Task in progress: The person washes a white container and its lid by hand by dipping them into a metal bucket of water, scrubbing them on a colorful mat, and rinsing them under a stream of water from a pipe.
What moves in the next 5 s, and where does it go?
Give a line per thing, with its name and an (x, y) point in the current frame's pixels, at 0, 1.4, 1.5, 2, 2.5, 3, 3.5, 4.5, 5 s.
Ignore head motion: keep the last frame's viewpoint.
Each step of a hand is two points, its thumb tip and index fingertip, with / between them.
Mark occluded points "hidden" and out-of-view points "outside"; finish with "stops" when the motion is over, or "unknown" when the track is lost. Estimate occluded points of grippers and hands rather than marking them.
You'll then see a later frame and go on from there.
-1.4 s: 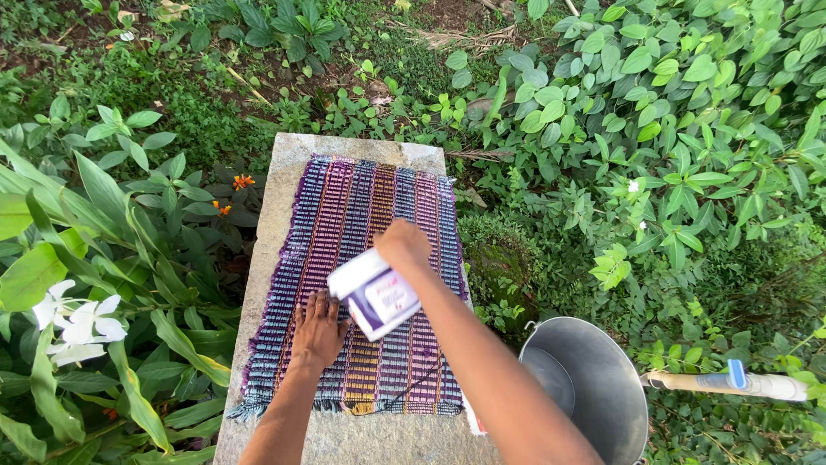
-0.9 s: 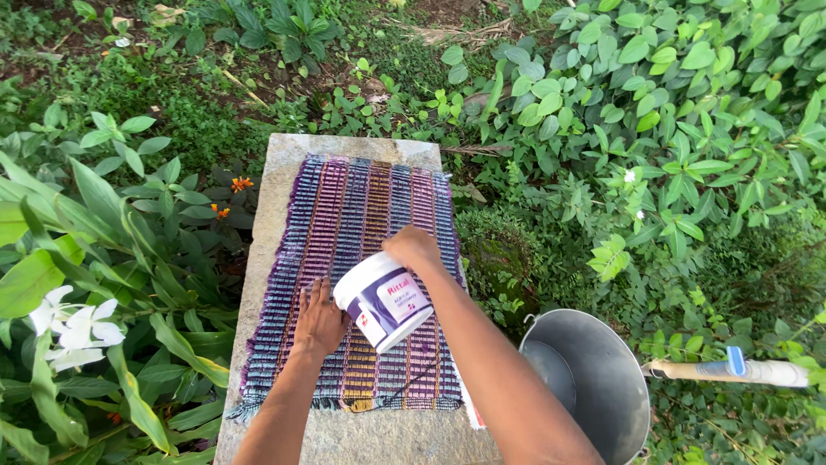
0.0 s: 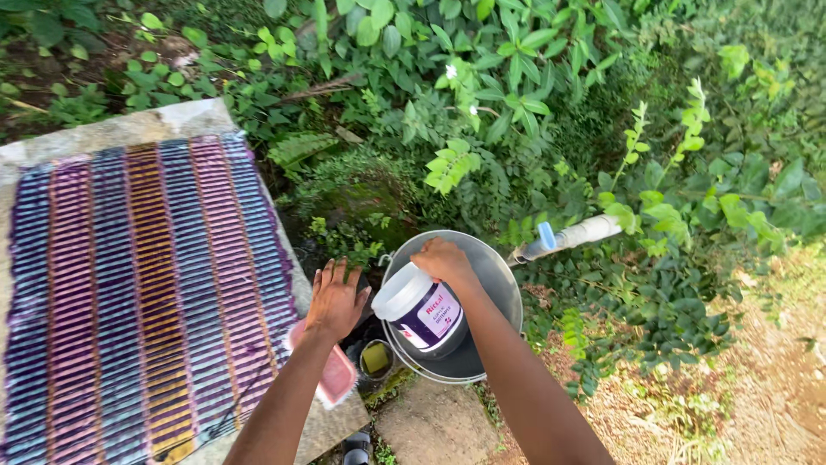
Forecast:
white plastic tub with purple label: (419, 307) (447, 321) (447, 322) (424, 331) (430, 318) (416, 290) (263, 330) (215, 360) (226, 371)
left hand: (368, 290)/(356, 265) (406, 321)/(407, 297) (406, 320)/(407, 297) (403, 324)/(409, 299) (410, 321)/(418, 295) (354, 300)/(355, 282) (217, 335)/(232, 315) (152, 372)/(147, 348) (207, 362)/(208, 342)
right hand: (414, 256)/(425, 254) (426, 326)/(430, 303) (426, 327)/(429, 304) (425, 339)/(433, 313) (445, 334)/(449, 313) (448, 303)/(441, 268) (308, 328)/(294, 288) (279, 343)/(275, 341) (295, 351)/(295, 332)

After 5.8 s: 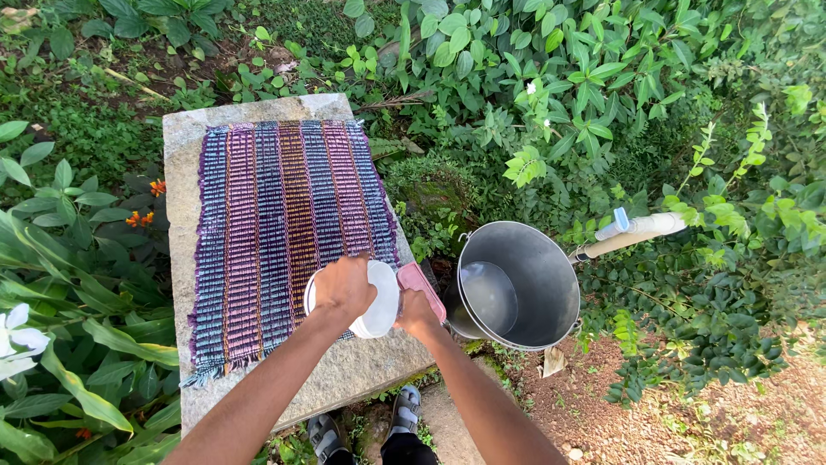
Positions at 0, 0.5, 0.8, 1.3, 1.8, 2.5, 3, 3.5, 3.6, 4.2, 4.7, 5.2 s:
white plastic tub with purple label: (359, 298) (312, 300) (268, 308) (196, 334) (161, 349) (241, 301) (303, 263) (317, 202) (318, 190) (372, 173) (479, 250) (486, 290)
left hand: (361, 287)/(362, 268) (322, 284)/(319, 274) (276, 291)/(273, 283) (203, 314)/(199, 305) (174, 326)/(168, 318) (268, 282)/(270, 278) (344, 257)/(347, 256) (366, 232)/(364, 213) (370, 217)/(366, 196) (403, 197)/(406, 166) (472, 249)/(465, 230) (469, 296)/(478, 276)
right hand: (392, 324)/(401, 307) (353, 323)/(357, 309) (319, 324)/(325, 318) (258, 346)/(257, 331) (264, 325)/(253, 328) (313, 316)/(312, 318) (357, 297)/(361, 301) (370, 242)/(374, 243) (368, 233)/(372, 232) (403, 213)/(402, 208) (495, 261)/(493, 259) (494, 299)/(500, 298)

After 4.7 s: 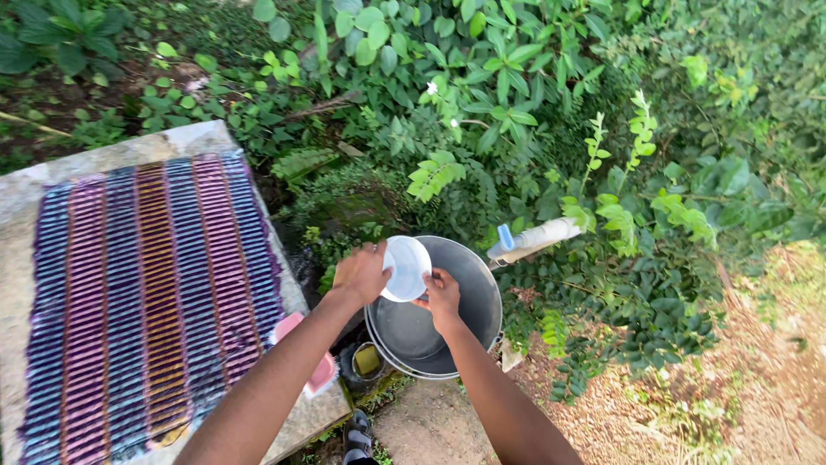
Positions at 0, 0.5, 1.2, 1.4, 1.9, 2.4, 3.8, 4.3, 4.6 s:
white plastic tub with purple label: (403, 269) (428, 304) (429, 315) (426, 321) (410, 325) (412, 299) (206, 308) (181, 292) (161, 277)
left hand: (388, 272)/(380, 251) (405, 316)/(414, 292) (393, 331)/(402, 311) (398, 330)/(408, 309) (400, 328)/(410, 307) (387, 305)/(401, 285) (178, 296)/(185, 282) (152, 282)/(145, 265) (170, 248)/(178, 224)
right hand: (425, 276)/(425, 272) (440, 309)/(448, 307) (412, 331)/(417, 310) (414, 338)/(415, 317) (414, 337)/(422, 321) (424, 308)/(436, 299) (248, 240)/(234, 237) (241, 257)/(224, 262) (255, 256)/(242, 261)

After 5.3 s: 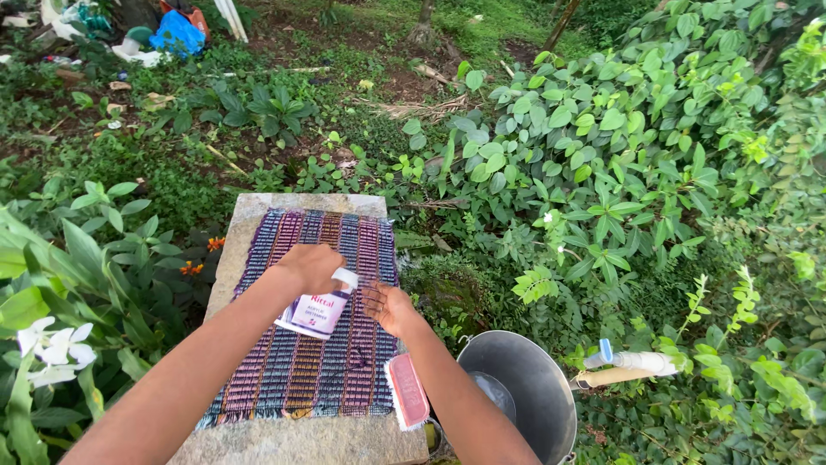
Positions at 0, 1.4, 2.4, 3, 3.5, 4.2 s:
white plastic tub with purple label: (318, 304) (272, 321) (434, 346) (501, 363) (497, 398) (488, 396)
blue tap handle: (605, 351) (605, 351) (605, 351) (605, 351) (605, 351) (588, 335)
left hand: (343, 289)/(336, 274) (309, 303)/(295, 283) (429, 362)/(430, 347) (482, 387)/(503, 374) (478, 380)/(487, 373) (481, 381)/(494, 371)
right hand: (382, 286)/(370, 285) (337, 317)/(330, 313) (461, 338)/(452, 349) (511, 386)/(514, 385) (578, 348)/(604, 346) (573, 339)/(572, 326)

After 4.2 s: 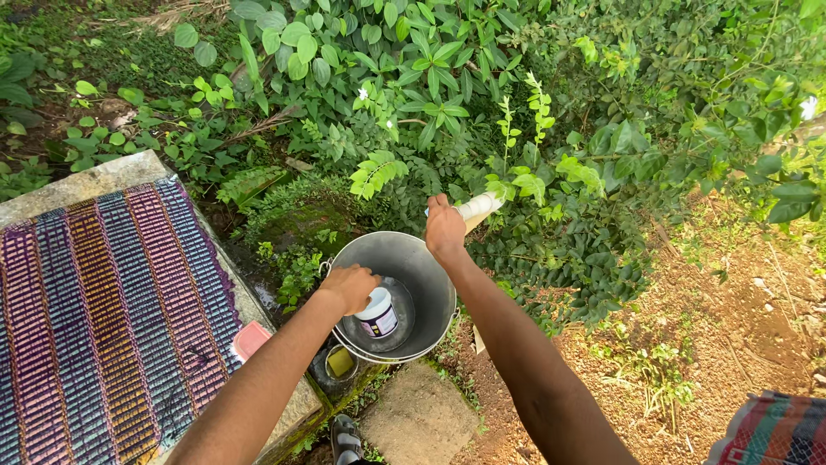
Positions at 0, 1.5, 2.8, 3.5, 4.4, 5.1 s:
white plastic tub with purple label: (376, 311) (381, 307) (392, 305) (376, 302) (384, 289) (365, 280)
left hand: (363, 302)/(374, 285) (356, 306)/(366, 293) (361, 324)/(368, 313) (357, 326)/(363, 312) (360, 307)/(385, 278) (352, 313)/(371, 297)
right hand: (436, 218)/(431, 206) (411, 254)/(406, 236) (382, 331)/(383, 315) (385, 303)/(387, 311) (403, 292)/(400, 305) (426, 241)/(446, 214)

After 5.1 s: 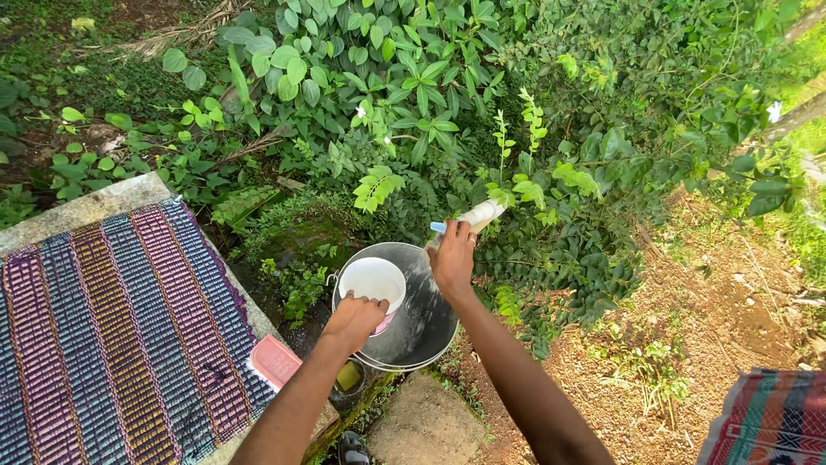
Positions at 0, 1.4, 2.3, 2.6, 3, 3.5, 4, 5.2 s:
white plastic tub with purple label: (370, 292) (361, 300) (362, 305) (365, 302) (363, 301) (363, 298) (362, 294) (413, 264)
blue tap handle: (440, 227) (435, 228) (432, 229) stops
left hand: (359, 326)/(377, 309) (372, 313)/(383, 309) (370, 309)/(384, 305) (367, 309)/(382, 303) (359, 310)/(377, 303) (359, 307)/(377, 297) (350, 319)/(367, 306) (374, 328)/(393, 295)
right hand: (429, 250)/(448, 223) (438, 238)/(429, 225) (435, 238)/(429, 237) (436, 240)/(426, 232) (433, 238)/(425, 229) (432, 239)/(424, 228) (405, 264)/(422, 247) (428, 268)/(430, 264)

